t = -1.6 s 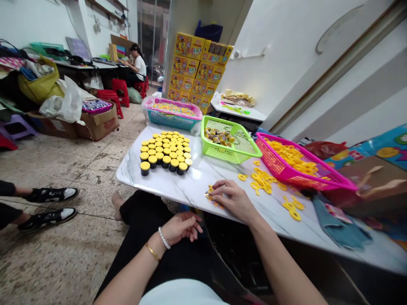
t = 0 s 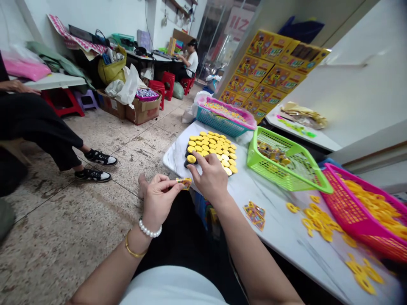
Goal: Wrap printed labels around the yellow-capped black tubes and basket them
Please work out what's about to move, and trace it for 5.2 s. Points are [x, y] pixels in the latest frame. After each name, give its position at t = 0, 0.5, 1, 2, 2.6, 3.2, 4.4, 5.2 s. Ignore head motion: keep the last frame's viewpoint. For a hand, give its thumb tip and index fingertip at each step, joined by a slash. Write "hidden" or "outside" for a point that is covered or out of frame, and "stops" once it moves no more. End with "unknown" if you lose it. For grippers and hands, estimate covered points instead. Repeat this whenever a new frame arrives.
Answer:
yellow-capped black tube: [190, 161] [206, 185] [206, 192] [201, 199] [230, 220] hidden [277, 197] hidden
printed label sleeve: [184, 181] [182, 185] [189, 191] [194, 197] [225, 216] hidden [274, 196] hidden
left hand: [183, 184]/[180, 183] [183, 181]/[177, 186] [190, 188]/[185, 191] [201, 201]/[200, 195] [234, 213]/[221, 218] unknown
right hand: [190, 164]/[193, 156] [205, 186]/[206, 178] [208, 194]/[211, 187] [204, 206]/[206, 193] [237, 233]/[241, 229] unknown

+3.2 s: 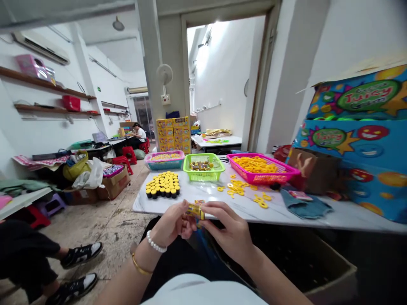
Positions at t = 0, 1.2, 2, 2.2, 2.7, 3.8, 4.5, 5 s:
yellow-capped black tube: [196, 213] [185, 189] hidden hidden hidden hidden hidden hidden
printed label sleeve: [194, 211] [186, 190] hidden hidden hidden hidden hidden hidden
printed label sleeve: hidden hidden [197, 200] [185, 198] [167, 212] [160, 210] [156, 217] [155, 214]
left hand: [192, 202]/[198, 216] [177, 214]/[184, 222] [168, 215]/[170, 219] [168, 213]/[171, 219] [163, 212]/[162, 214] [152, 210]/[152, 212] [156, 215]/[155, 220] [153, 213]/[154, 220]
right hand: [204, 219]/[201, 212] [184, 187]/[185, 187] [197, 193]/[200, 197] [185, 197]/[190, 200] [166, 209]/[172, 216] [163, 211]/[162, 218] [158, 213]/[159, 217] [174, 197]/[174, 197]

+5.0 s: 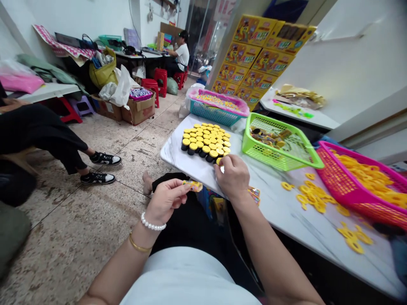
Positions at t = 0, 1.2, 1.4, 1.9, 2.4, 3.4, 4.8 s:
yellow-capped black tube: [220, 163] [206, 193] [212, 192] [206, 192] [213, 194] [196, 197] [197, 199]
printed label sleeve: [194, 186] [193, 188] [194, 187] [192, 189] [194, 189] [193, 195] [195, 197]
left hand: [194, 185]/[188, 190] [193, 183]/[192, 190] [191, 182]/[190, 185] [194, 186]/[190, 188] [193, 184]/[188, 187] [204, 200]/[202, 193] [196, 186]/[198, 196]
right hand: [217, 165]/[217, 164] [205, 197]/[208, 187] [208, 196]/[217, 187] [208, 195]/[210, 188] [216, 193]/[216, 186] [204, 206]/[202, 196] [200, 201]/[201, 197]

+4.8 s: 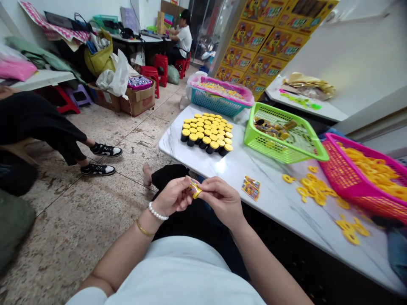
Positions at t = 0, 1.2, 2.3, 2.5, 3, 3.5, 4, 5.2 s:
yellow-capped black tube: [226, 149] [226, 149] [226, 149] [226, 149] [227, 151] [213, 178] [203, 178] [200, 183]
printed label sleeve: hidden [248, 182] [198, 180] [194, 177] [191, 182] stops
left hand: [195, 177]/[197, 187] [214, 194]/[209, 198] [196, 184]/[195, 182] [193, 181]/[193, 182] [191, 175]/[191, 179] [189, 176]/[188, 177] [190, 176]/[188, 179] [190, 176]/[185, 176]
right hand: [199, 192]/[199, 188] [253, 181]/[252, 184] [201, 183]/[200, 196] [194, 182]/[196, 197] [224, 152]/[230, 154] [215, 180]/[211, 170] [203, 181]/[206, 173] [195, 190]/[202, 178]

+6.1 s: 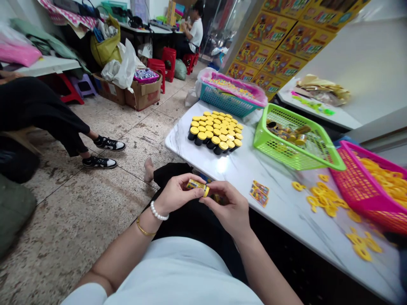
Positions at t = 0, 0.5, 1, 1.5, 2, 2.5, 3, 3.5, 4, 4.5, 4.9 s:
yellow-capped black tube: [200, 188] [203, 186] [202, 193] [204, 193] [200, 189] [198, 188] [201, 190] [201, 190] [292, 143] hidden hidden
printed label sleeve: [196, 186] [199, 186] [198, 191] [202, 191] [199, 186] [198, 186] [201, 188] [201, 187] [287, 143] hidden hidden
left hand: [207, 191]/[205, 181] [203, 188]/[203, 180] [207, 199]/[202, 193] [204, 187]/[203, 195] [203, 180]/[198, 191] [206, 186]/[200, 189] [205, 185]/[200, 193] [204, 185]/[200, 196] [209, 189]/[214, 193] [208, 188]/[207, 191] [218, 193]/[214, 195]
right hand: [201, 196]/[206, 188] [202, 196]/[209, 187] [210, 187]/[204, 202] [208, 198]/[209, 192] [201, 198]/[205, 185] [205, 188]/[202, 190] [206, 195]/[207, 187] [207, 198]/[203, 194] [298, 138]/[294, 136] [262, 191]/[260, 189] [268, 187]/[264, 187]

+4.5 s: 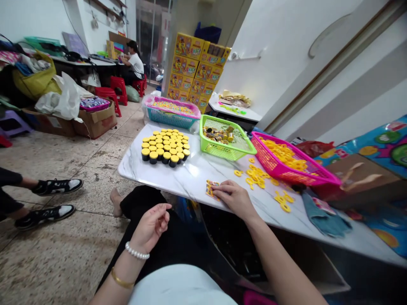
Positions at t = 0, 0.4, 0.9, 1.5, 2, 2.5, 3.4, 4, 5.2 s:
printed label sleeve: [213, 187] [207, 186] [160, 215] [150, 203] [159, 207] [155, 197] [148, 197] [139, 194] [141, 196]
printed label sleeve: hidden hidden [157, 207] [177, 184] [172, 185] [172, 185] [172, 185] hidden hidden
yellow-capped black tube: [153, 158] [153, 158] [153, 158] [153, 158] [153, 158] [153, 158] [153, 158] [154, 160] [148, 195]
left hand: [169, 206]/[171, 207] [174, 207]/[175, 210] [162, 203]/[163, 212] [150, 196]/[151, 202] [156, 200]/[155, 202] [150, 199]/[150, 198] [146, 197]/[147, 199] [135, 193]/[134, 193] [137, 191]/[137, 193]
right hand: [213, 190]/[212, 189] [211, 187]/[209, 187] [162, 209]/[168, 211] [177, 187]/[183, 184] [158, 203]/[164, 214] [158, 202]/[160, 210] [151, 200]/[154, 208] [149, 165]/[151, 161] [148, 200]/[147, 192]

